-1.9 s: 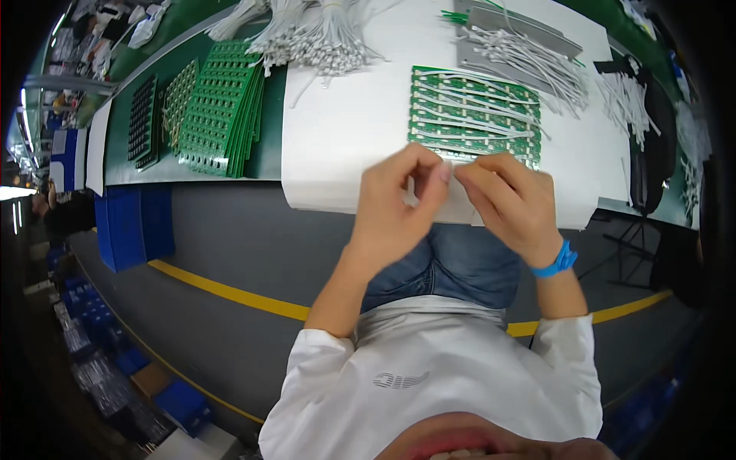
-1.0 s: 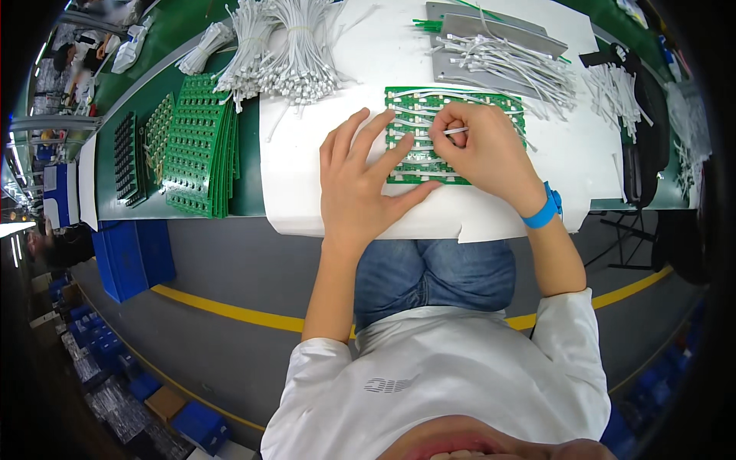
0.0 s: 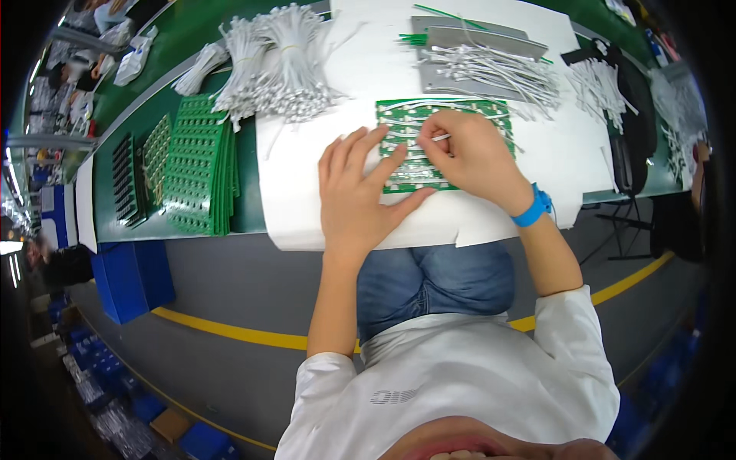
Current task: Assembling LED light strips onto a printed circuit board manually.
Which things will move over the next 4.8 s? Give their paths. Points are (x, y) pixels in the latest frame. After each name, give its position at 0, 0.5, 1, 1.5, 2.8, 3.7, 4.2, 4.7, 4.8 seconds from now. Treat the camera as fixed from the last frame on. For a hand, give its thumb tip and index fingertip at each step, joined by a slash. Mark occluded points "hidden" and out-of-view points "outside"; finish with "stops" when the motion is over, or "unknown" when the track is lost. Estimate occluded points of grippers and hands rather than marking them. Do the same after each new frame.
white connector wire: (443, 137) (434, 139) (440, 161) (440, 161) hidden hidden hidden hidden hidden
white connector wire: hidden hidden hidden hidden hidden (481, 101) (484, 117) (493, 135) (482, 158)
left hand: (422, 187)/(406, 149) (421, 186)/(405, 150) (414, 185)/(397, 147) (415, 193)/(394, 158) (443, 174)/(406, 148) (421, 152)/(412, 137) (425, 163)/(419, 159) (419, 163)/(408, 136) (432, 170)/(416, 139)
right hand: (424, 139)/(429, 140) (421, 142)/(424, 141) (436, 121)/(446, 102) (472, 92)/(477, 87) (473, 73)/(469, 71) (469, 105)/(464, 102) (465, 121)/(465, 118) (466, 139)/(462, 135) (461, 162)/(458, 159)

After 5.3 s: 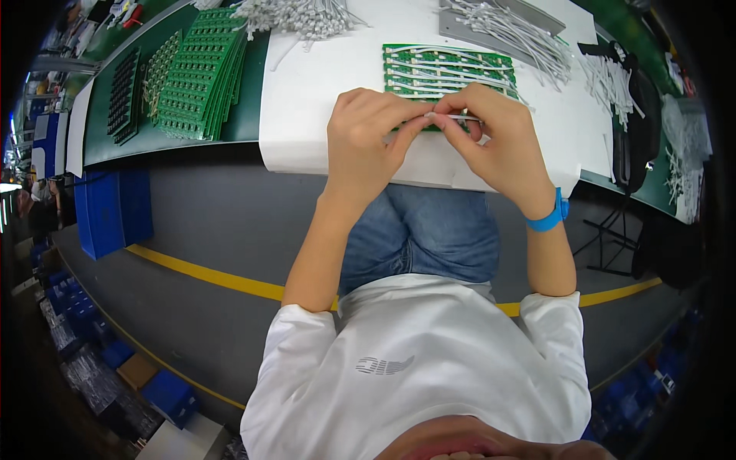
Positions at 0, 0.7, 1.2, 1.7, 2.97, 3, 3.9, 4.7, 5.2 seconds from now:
white connector wire: (462, 117) (453, 114) (444, 92) (442, 96) hidden hidden hidden hidden hidden
white connector wire: hidden hidden hidden hidden hidden hidden (520, 29) (398, 129) (422, 125)
left hand: (427, 119)/(423, 109) (403, 132)/(400, 102) (406, 128)/(403, 103) (407, 127)/(405, 101) (398, 127)/(390, 97) (397, 127)/(390, 97) (402, 126)/(390, 97) (394, 133)/(395, 124) (407, 134)/(402, 133)
right hand: (440, 122)/(443, 112) (438, 119)/(441, 111) (434, 95)/(438, 93) (433, 97)/(434, 94) (501, 26)/(509, 24) (501, 25)/(509, 23) (490, 18)/(488, 6) (423, 132)/(420, 122) (429, 135)/(434, 125)

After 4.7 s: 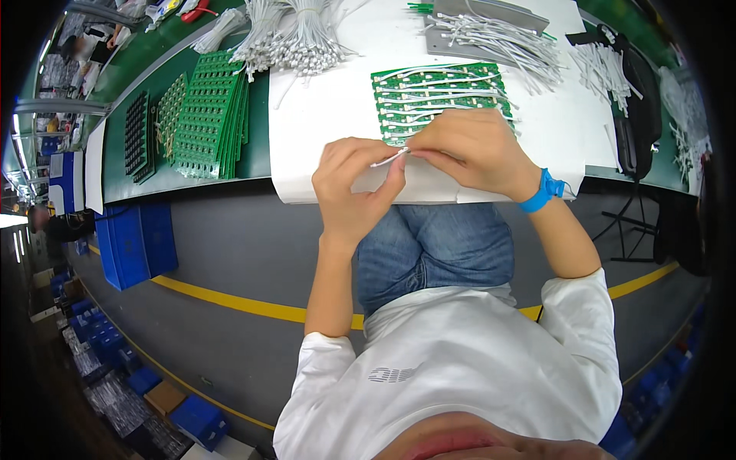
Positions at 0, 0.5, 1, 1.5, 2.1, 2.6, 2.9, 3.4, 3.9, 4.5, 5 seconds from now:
white connector wire: (398, 154) (421, 147) (418, 173) (425, 127) (421, 131) (420, 132) (419, 134) (419, 135) (411, 134) (420, 137) (418, 167)
left hand: (395, 158)/(394, 150) (408, 158)/(404, 157) (412, 173)/(408, 165) (404, 156)/(398, 128) (407, 156)/(401, 138) (407, 157)/(400, 136) (407, 157)/(399, 136) (402, 157)/(398, 135) (402, 156)/(397, 134) (395, 149)/(390, 132) (409, 168)/(405, 163)
right hand: (423, 154)/(418, 145) (429, 156)/(432, 146) (433, 169)/(431, 163) (435, 127)/(436, 121) (430, 131)/(431, 126) (425, 132)/(427, 127) (427, 134)/(427, 128) (427, 134)/(427, 131) (433, 137)/(428, 126) (458, 142)/(438, 118) (425, 172)/(423, 158)

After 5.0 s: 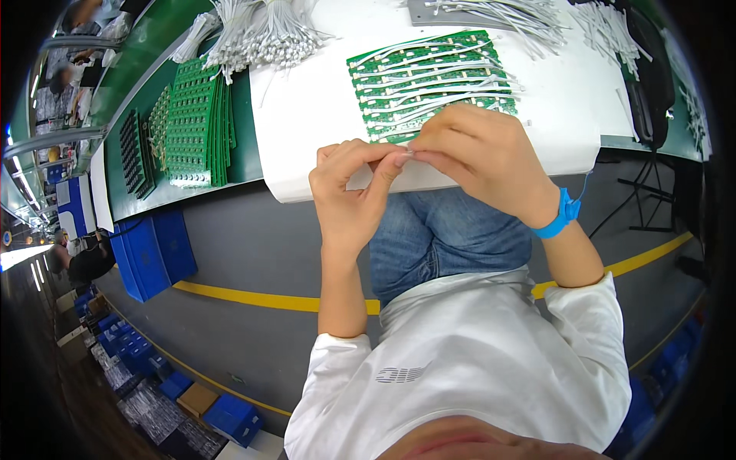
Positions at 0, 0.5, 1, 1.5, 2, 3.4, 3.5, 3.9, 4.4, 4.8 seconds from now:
white connector wire: (414, 152) (420, 121) (426, 121) (429, 120) (420, 121) hidden hidden hidden hidden hidden
small bunch of white wires: hidden hidden hidden hidden hidden hidden outside outside (422, 51) (422, 66)
left hand: (405, 154)/(401, 149) (386, 147)/(380, 129) (399, 160)/(392, 141) (401, 168)/(397, 139) (432, 185)/(399, 138) (435, 135)/(387, 54) (435, 134)/(384, 53) (430, 133)/(385, 54) (411, 94)/(391, 56) (408, 86)/(399, 71)
right hand: (422, 157)/(418, 142) (428, 123)/(429, 118) (419, 128)/(424, 125) (421, 126)/(422, 119) (413, 125)/(415, 122) outside outside outside (423, 59)/(423, 70) (421, 78)/(426, 83)

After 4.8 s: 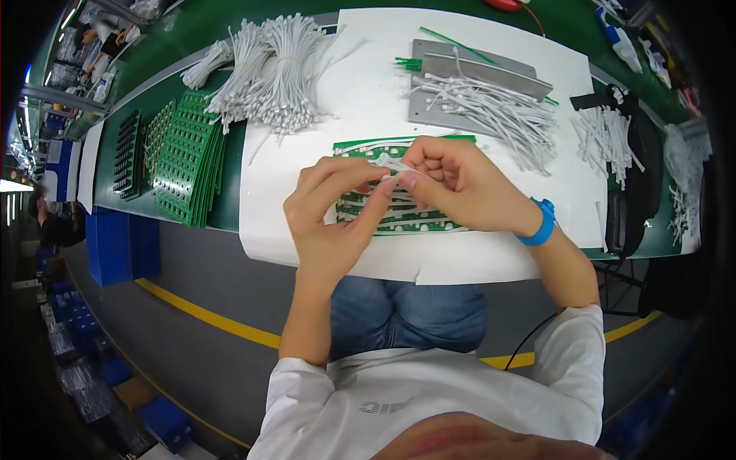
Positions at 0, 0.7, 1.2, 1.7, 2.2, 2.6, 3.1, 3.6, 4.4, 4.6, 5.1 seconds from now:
small bunch of white wires: (405, 168) (420, 135) (419, 139) (420, 134) (411, 138) (415, 136) (407, 142) (413, 134) (384, 170) (398, 163) (407, 157)
left hand: (387, 183)/(381, 170) (401, 215)/(380, 151) (400, 213)/(384, 152) (399, 212)/(386, 151) (401, 213)/(386, 152) (401, 215)/(387, 153) (399, 214)/(385, 154) (383, 196)/(359, 143) (348, 186)/(347, 163) (371, 191)/(373, 167) (379, 175)/(376, 167)
right hand: (400, 181)/(404, 184) (409, 145)/(420, 142) (405, 145)/(415, 139) (408, 142)/(412, 137) (404, 143)/(412, 136) (407, 144)/(411, 137) (403, 149)/(407, 146) (398, 140)/(395, 136) (364, 183)/(370, 189) (395, 170)/(396, 172) (403, 161)/(403, 157)

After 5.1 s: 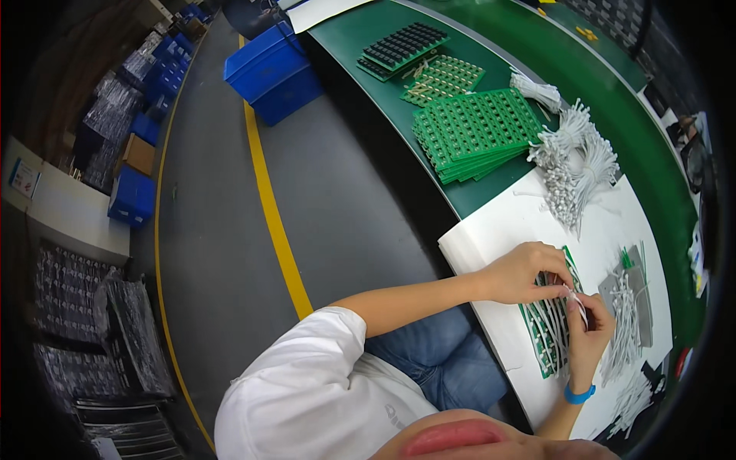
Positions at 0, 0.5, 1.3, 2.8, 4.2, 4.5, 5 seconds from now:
small bunch of white wires: (577, 304) (577, 301) (582, 302) (576, 293) (572, 286) stops
left hand: (561, 296)/(563, 290) (559, 298)/(564, 291) (554, 314)/(566, 291) (538, 318)/(552, 284) (536, 312)/(552, 280) (534, 317)/(552, 287) (534, 308)/(551, 280)
right hand: (569, 301)/(571, 299) (576, 303)/(576, 299) (579, 305)/(580, 301) (569, 294)/(573, 292) (566, 286)/(569, 285) (565, 291)/(568, 292) (566, 285)/(567, 283)

